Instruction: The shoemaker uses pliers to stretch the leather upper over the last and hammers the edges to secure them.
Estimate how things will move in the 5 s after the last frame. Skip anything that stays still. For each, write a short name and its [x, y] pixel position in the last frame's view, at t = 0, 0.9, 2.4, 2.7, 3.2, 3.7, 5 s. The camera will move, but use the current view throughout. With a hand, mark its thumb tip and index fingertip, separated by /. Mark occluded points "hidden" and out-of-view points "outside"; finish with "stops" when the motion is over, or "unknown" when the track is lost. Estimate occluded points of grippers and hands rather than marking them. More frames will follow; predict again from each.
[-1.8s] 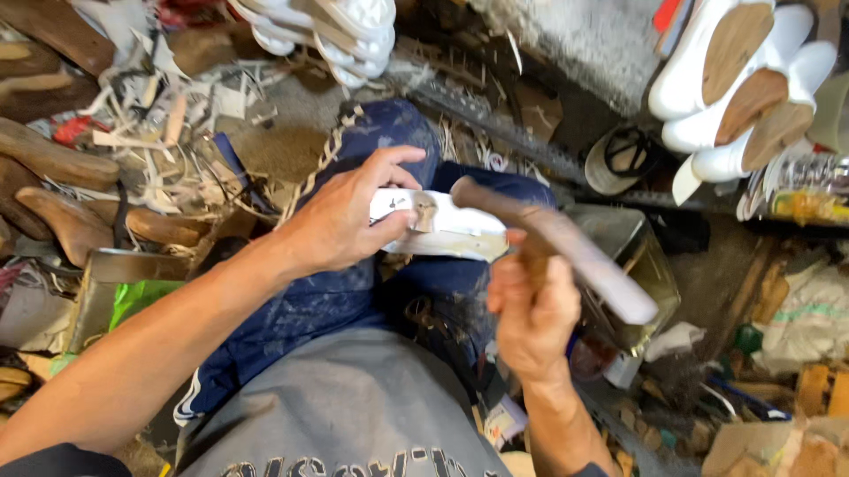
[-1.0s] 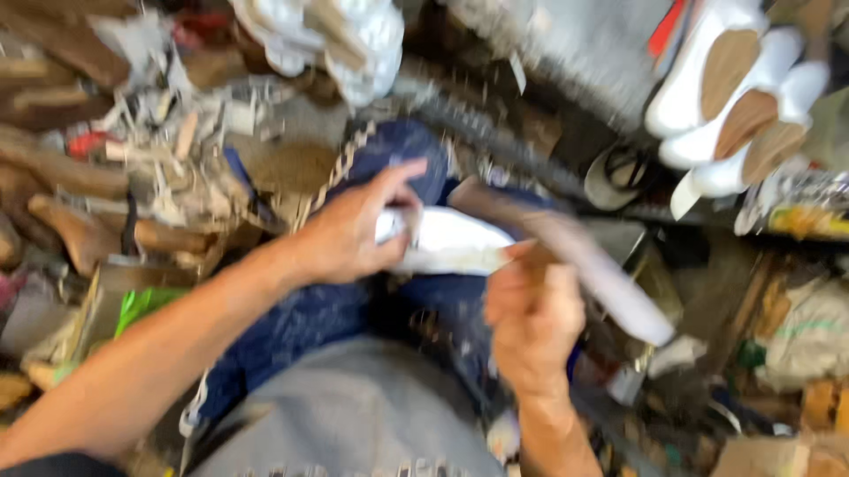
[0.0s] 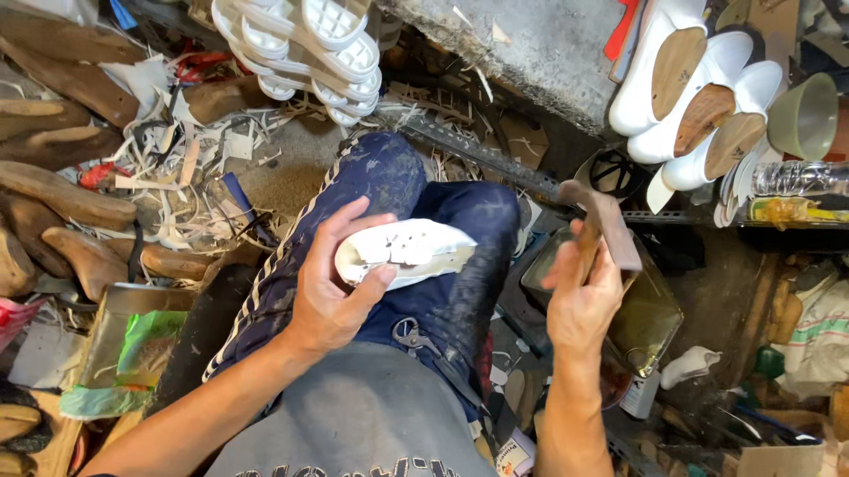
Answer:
white leather shoe on wooden last: [405, 253] [411, 223] [382, 211] [389, 215] [391, 224] [398, 288] [422, 275]
wooden-handled cobbler's hammer: [593, 238] [568, 301] [581, 89] [581, 89] [581, 89] [574, 69] [480, 225]
left hand: [395, 279]/[370, 212] [398, 302]/[404, 301] [351, 179]/[404, 186] [365, 191]/[407, 191] [315, 232]/[356, 161] [396, 283]/[412, 275] [455, 289]/[448, 272]
right hand: [577, 245]/[577, 221] [538, 312]/[540, 303] [446, 237]/[451, 209] [407, 283]/[421, 249] [506, 238]/[512, 215] [567, 81]/[584, 65] [445, 247]/[451, 232]

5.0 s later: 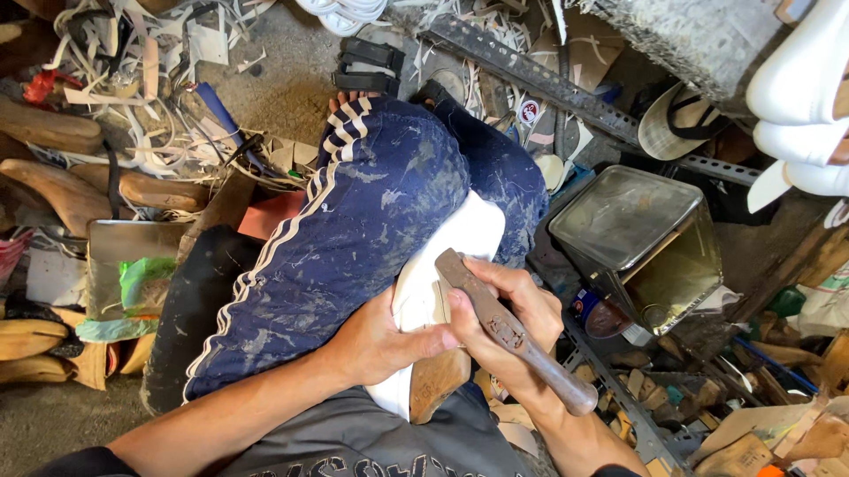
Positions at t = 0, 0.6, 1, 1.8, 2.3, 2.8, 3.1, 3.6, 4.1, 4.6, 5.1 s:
white leather shoe on wooden last: [427, 298] [427, 308] [425, 302] [423, 291] [427, 299] [428, 297] [425, 297] [438, 363] [372, 272] [372, 229] [384, 216]
wooden-handled cobbler's hammer: [507, 331] [507, 351] [504, 351] [495, 296] [510, 343] [504, 319] [508, 307] [594, 378] [722, 155] [758, 40] [753, 139]
left hand: [464, 339]/[460, 297] [463, 342]/[456, 305] [463, 334]/[453, 308] [454, 340]/[451, 302] [451, 335]/[445, 310] [453, 335]/[449, 302] [445, 334]/[448, 297] [391, 456]/[418, 324] [332, 247]/[417, 223] [323, 202]/[404, 181] [334, 180]/[409, 178]
right hand: [457, 289]/[469, 268] [451, 299]/[464, 269] [453, 295]/[469, 269] [430, 270]/[447, 242] [462, 290]/[479, 266] [458, 276]/[472, 257] [457, 276]/[476, 252] [599, 310]/[585, 303] [678, 128]/[661, 120] [701, 5]/outside [565, 197]/[574, 187]

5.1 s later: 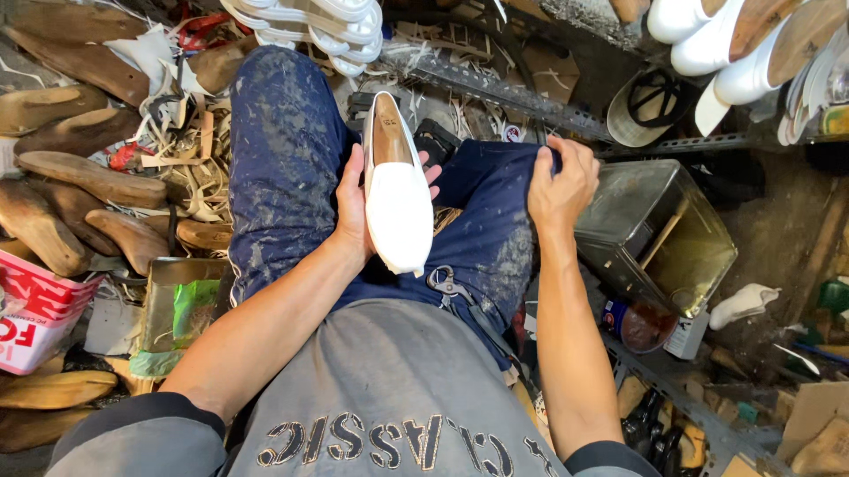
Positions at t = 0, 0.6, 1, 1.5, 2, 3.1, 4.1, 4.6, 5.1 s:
white leather shoe on wooden last: [397, 183] [391, 183] [394, 182] [396, 183] [395, 183] [444, 192] [421, 155] [421, 148] [430, 189]
metal lasting pliers: [462, 298] [462, 298] [462, 298] [462, 298] [462, 298] [484, 312] [443, 220] [431, 223] [452, 276]
left hand: [354, 149]/[413, 154] [354, 149]/[409, 155] [351, 145]/[414, 144] [349, 144]/[418, 144] [353, 145]/[419, 145] [449, 175]/[446, 128] [379, 175]/[371, 143] [391, 197]/[366, 152] [404, 200]/[391, 174]
right hand: [544, 155]/[549, 145] [536, 149]/[539, 141] [537, 147]/[539, 140] [537, 146]/[539, 139] [537, 146]/[539, 139] [505, 329]/[486, 320] [439, 254]/[420, 225] [425, 251]/[416, 257] [544, 187]/[538, 174]

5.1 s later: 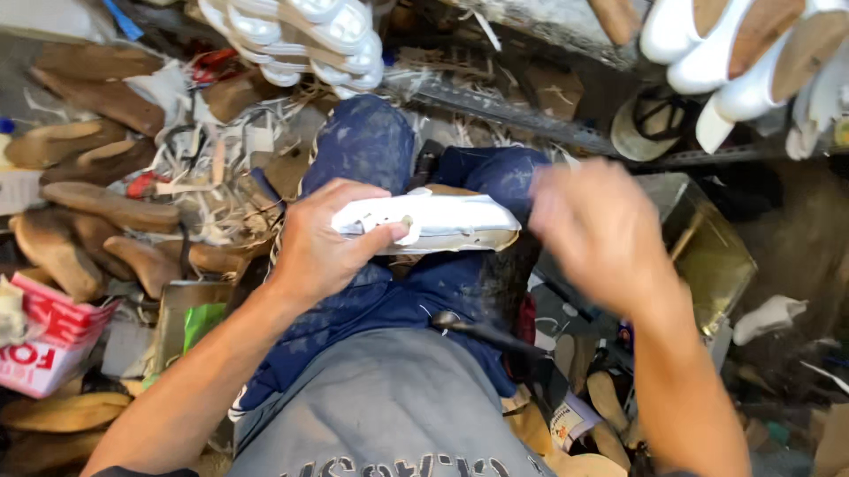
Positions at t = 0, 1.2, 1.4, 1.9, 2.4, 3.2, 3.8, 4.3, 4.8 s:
white leather shoe on wooden last: [427, 221] [434, 214] [442, 217] [439, 219] [434, 223] [419, 225] [427, 281] [403, 200] [399, 206]
wooden-handled cobbler's hammer: [614, 19] [537, 276] [477, 263] [495, 255] [470, 251] [593, 154] [598, 45] stops
left hand: [401, 233]/[389, 207] [398, 215]/[406, 188] [394, 216]/[402, 189] [393, 247]/[400, 194] [392, 247]/[398, 192] [389, 269]/[400, 208] [392, 365]/[418, 313] [379, 237]/[444, 208] [373, 243]/[422, 205]
right hand: [541, 218]/[536, 204] [481, 273]/[481, 261] [443, 269]/[433, 235] [470, 260]/[466, 271] [466, 259]/[459, 269] [557, 158]/[561, 142] [512, 141]/[493, 123] [496, 358]/[476, 326] unknown

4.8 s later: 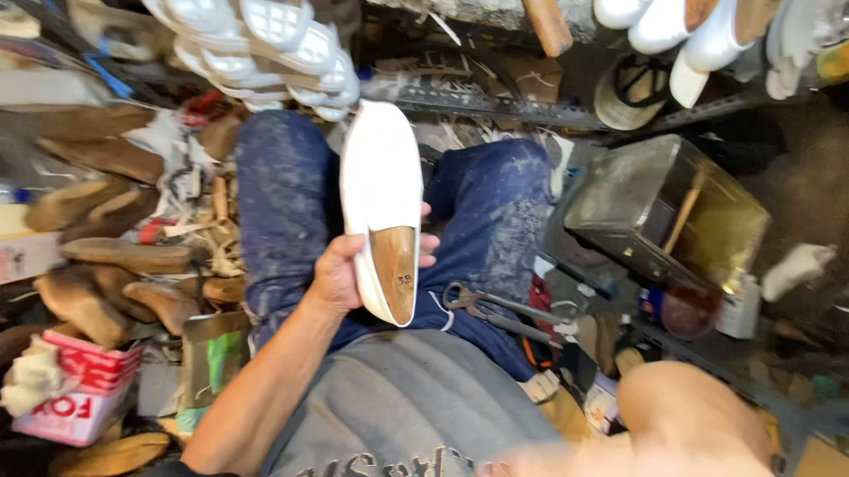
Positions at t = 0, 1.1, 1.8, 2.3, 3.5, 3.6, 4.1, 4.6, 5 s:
white leather shoe on wooden last: [382, 212] [385, 208] [389, 209] [415, 226] [460, 201] [459, 197] [471, 214] [455, 210] [417, 207]
metal lasting pliers: [488, 309] [488, 309] [488, 309] [467, 319] [545, 261] [538, 239] [530, 243] [523, 275] [499, 302]
left hand: [362, 251]/[405, 207] [371, 179]/[384, 186] [375, 180]/[396, 180] [401, 251]/[379, 200] [473, 219]/[472, 162] [473, 230]/[475, 165] [471, 244]/[483, 182] [463, 237]/[466, 174] [433, 200]/[414, 153]

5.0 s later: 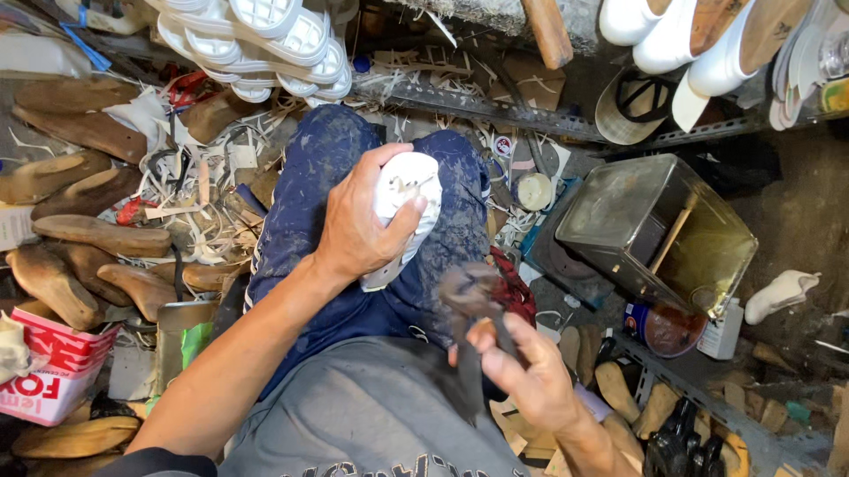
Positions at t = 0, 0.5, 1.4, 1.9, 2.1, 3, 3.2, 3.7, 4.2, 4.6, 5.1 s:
white leather shoe on wooden last: [403, 212] [420, 221] [436, 225] [449, 237] [427, 224] [439, 238] [445, 228] [454, 249] [451, 245] [446, 245] [404, 283]
metal lasting pliers: [475, 325] [460, 300] [488, 251] [517, 263] [505, 339] [503, 329] [500, 309] [516, 283] [499, 284] [482, 286] [441, 384]
left hand: [420, 207]/[405, 155] [418, 215]/[436, 168] [426, 241]/[458, 191] [460, 264]/[469, 203] [440, 253]/[446, 196] [452, 258]/[450, 204] [450, 230]/[457, 189] [449, 289]/[473, 221] [448, 272]/[468, 219] [441, 271]/[461, 216] [417, 332]/[403, 280]
right hand: [495, 358]/[478, 333] [451, 320]/[431, 296] [497, 277]/[469, 287] [537, 304]/[550, 304] [523, 370]/[501, 338] [500, 345]/[485, 332] [497, 334]/[480, 320] [524, 313]/[498, 335] [503, 318]/[505, 336] [486, 314]/[482, 322] [458, 378]/[458, 356]

